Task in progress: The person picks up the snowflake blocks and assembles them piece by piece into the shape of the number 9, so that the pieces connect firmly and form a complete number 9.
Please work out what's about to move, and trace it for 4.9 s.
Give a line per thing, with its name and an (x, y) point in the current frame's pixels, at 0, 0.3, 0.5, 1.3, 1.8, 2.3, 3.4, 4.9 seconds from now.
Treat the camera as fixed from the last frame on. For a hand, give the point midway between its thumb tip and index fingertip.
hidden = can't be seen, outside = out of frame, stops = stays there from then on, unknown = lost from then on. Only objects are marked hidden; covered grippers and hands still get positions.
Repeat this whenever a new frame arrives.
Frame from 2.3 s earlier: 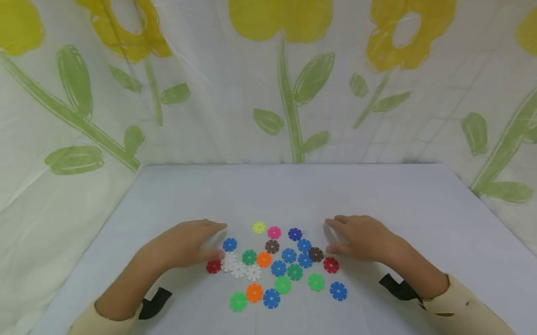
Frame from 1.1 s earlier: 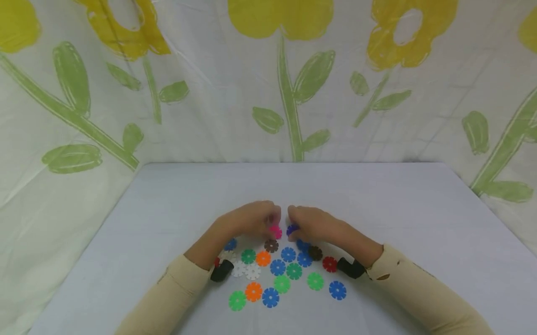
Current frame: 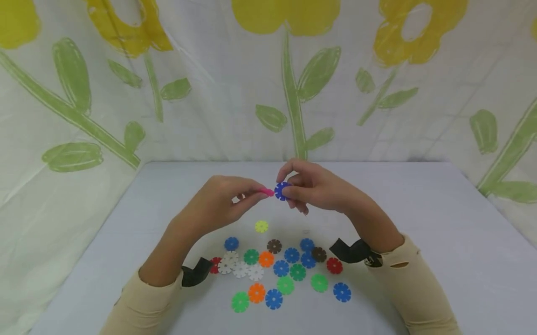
pink snowflake block: (267, 193) (270, 188) (270, 186) (270, 192) (269, 196) (268, 190) (241, 202) (253, 218)
dark blue snowflake block: (283, 191) (286, 188) (286, 187) (284, 190) (280, 194) (279, 188) (258, 196) (262, 204)
yellow snowflake block: (262, 226) (262, 226) (262, 226) (262, 226) (262, 226) (262, 226) (274, 225) (283, 184)
left hand: (263, 201) (266, 195) (266, 193) (266, 192) (262, 195) (266, 193) (259, 206) (252, 208)
right hand: (279, 189) (281, 186) (282, 185) (280, 188) (277, 191) (273, 185) (268, 231) (277, 194)

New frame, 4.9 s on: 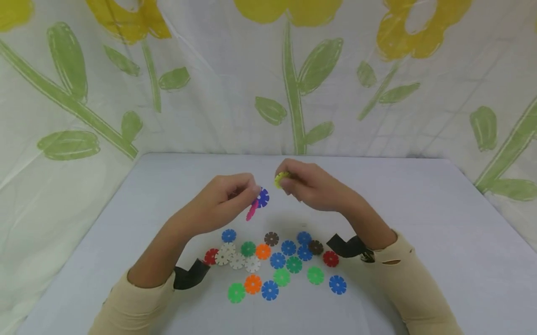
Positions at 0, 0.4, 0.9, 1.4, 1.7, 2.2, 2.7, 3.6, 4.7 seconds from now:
pink snowflake block: (252, 211) (250, 223) (254, 218) (252, 221) (255, 223) (255, 217) (255, 219) hidden (227, 199)
dark blue snowflake block: (261, 197) (262, 207) (261, 199) (261, 202) (264, 205) (262, 199) (260, 205) (242, 195) (234, 193)
yellow snowflake block: (282, 178) (283, 187) (283, 191) (277, 196) (276, 202) (275, 193) (271, 193) (255, 195) (250, 193)
orange snowflake block: (263, 251) (263, 251) (263, 251) (263, 251) (263, 251) (263, 251) (263, 251) (263, 251) (275, 190)
left hand: (250, 201) (250, 208) (249, 205) (247, 208) (253, 211) (250, 204) (263, 205) (252, 202) (254, 198)
right hand: (276, 187) (281, 193) (282, 197) (277, 197) (277, 197) (273, 195) (267, 196) (256, 249) (270, 197)

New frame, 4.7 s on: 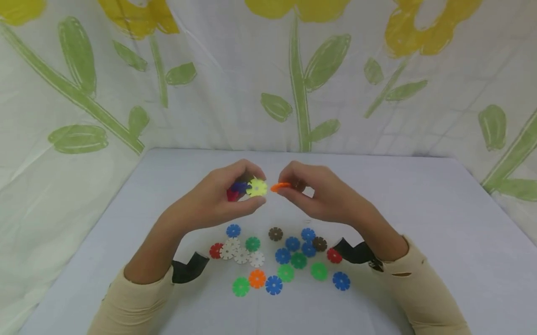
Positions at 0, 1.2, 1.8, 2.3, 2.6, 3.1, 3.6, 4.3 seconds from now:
pink snowflake block: (233, 195) (240, 198) (248, 217) (251, 225) (253, 229) (254, 235) stops
dark blue snowflake block: (241, 188) (247, 189) (250, 201) (246, 209) (248, 213) (248, 218) stops
yellow snowflake block: (257, 188) (261, 187) (263, 192) (255, 197) (255, 200) (254, 204) stops
orange snowflake block: (281, 186) (278, 183) (271, 183) (264, 186) (264, 188) (262, 191) (262, 192) (266, 194)
brown snowflake block: (275, 234) (275, 234) (275, 234) (275, 234) (275, 234) (272, 234) (272, 221) (277, 224)
left hand: (260, 194) (266, 197) (260, 182) (258, 187) (257, 189) (253, 193) (253, 194) (256, 197)
right hand: (276, 193) (273, 195) (274, 188) (270, 198) (274, 230) (271, 237) (273, 223) (276, 225)

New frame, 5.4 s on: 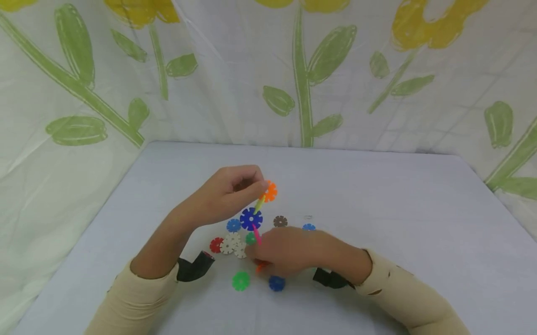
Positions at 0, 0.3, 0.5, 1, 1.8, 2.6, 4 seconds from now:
pink snowflake block: (257, 234) (255, 232) (256, 233) (255, 236) (247, 233) (248, 231) (236, 212)
dark blue snowflake block: (251, 219) (250, 216) (249, 215) (250, 219) (245, 217) (247, 219) (238, 200)
orange snowflake block: (269, 191) (267, 188) (267, 188) (269, 192) (268, 192) (257, 190) (242, 168)
orange snowflake block: (261, 268) (281, 199) (290, 185) (285, 187) hidden (278, 190) (262, 166)
brown snowflake block: (280, 221) (280, 221) (280, 221) (280, 221) (280, 221) (280, 221) (275, 173)
left hand: (257, 195) (256, 192) (257, 191) (260, 195) (263, 194) (274, 194) (261, 170)
right hand: (260, 269) (276, 211) (286, 196) (284, 195) (280, 195) (273, 196) (272, 177)

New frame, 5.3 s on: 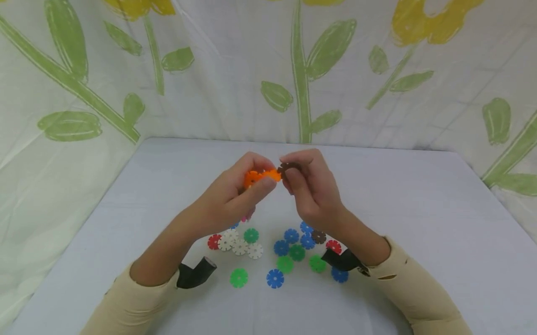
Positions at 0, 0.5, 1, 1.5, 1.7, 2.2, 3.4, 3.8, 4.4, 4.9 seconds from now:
pink snowflake block: (245, 220) hidden hidden hidden hidden hidden (245, 219) (244, 214) (273, 222) (282, 217)
dark blue snowflake block: hidden hidden hidden hidden hidden hidden hidden hidden (263, 215) (276, 212)
yellow snowflake block: hidden hidden (248, 194) (247, 193) (248, 192) (250, 194) hidden hidden (259, 209) (271, 211)
orange snowflake block: (253, 179) (252, 178) (256, 181) (255, 180) (255, 180) (258, 181) (246, 182) (242, 179) (259, 198) (275, 204)
orange snowflake block: (271, 176) (271, 175) (273, 180) (272, 178) (272, 178) (273, 180) (259, 179) (256, 177) hidden hidden
brown snowflake block: (288, 168) (289, 169) (289, 172) (289, 172) (288, 174) (284, 175) (275, 173) (273, 171) (275, 181) (292, 195)
brown snowflake block: (319, 236) (319, 236) (319, 236) (319, 236) (319, 236) (319, 236) (319, 236) (319, 236) (306, 196) (305, 197)
left hand: (270, 181) (270, 179) (274, 186) (272, 184) (273, 184) (274, 186) (272, 177) (267, 176) (269, 182) (283, 198)
right hand: (280, 167) (284, 166) (284, 170) (286, 171) (284, 173) (282, 173) (306, 226) (315, 237) (304, 196) (303, 189)

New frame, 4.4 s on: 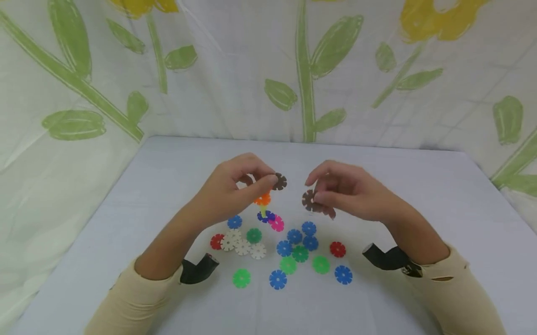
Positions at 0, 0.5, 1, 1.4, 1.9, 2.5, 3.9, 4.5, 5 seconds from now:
pink snowflake block: (277, 223) (285, 219) (278, 216) (270, 227) (260, 241) (262, 245) (272, 244) (267, 245) (233, 233)
dark blue snowflake block: (266, 217) (280, 214) (275, 212) hidden hidden hidden hidden hidden (228, 227)
yellow snowflake block: (263, 210) (274, 212) hidden hidden hidden hidden hidden hidden hidden
orange snowflake block: (263, 199) (279, 206) (270, 210) (263, 212) hidden hidden hidden hidden hidden
brown snowflake block: (279, 181) (296, 197) (296, 195) (274, 205) (267, 213) (269, 216) hidden hidden (241, 188)
brown snowflake block: (310, 200) (311, 203) (307, 200) (291, 210) (284, 218) (289, 220) (295, 213) (289, 210) (256, 185)
red snowflake block: (337, 249) (337, 249) (337, 249) (337, 249) (337, 249) (337, 248) (308, 213) (302, 208) (272, 187)
left hand: (272, 183) (287, 199) (287, 199) (295, 218) (283, 229) (284, 232) (295, 219) (294, 218) (269, 199)
right hand: (308, 197) (307, 191) (304, 193) (294, 205) (306, 234) (331, 250) (303, 223) (297, 218) (259, 219)

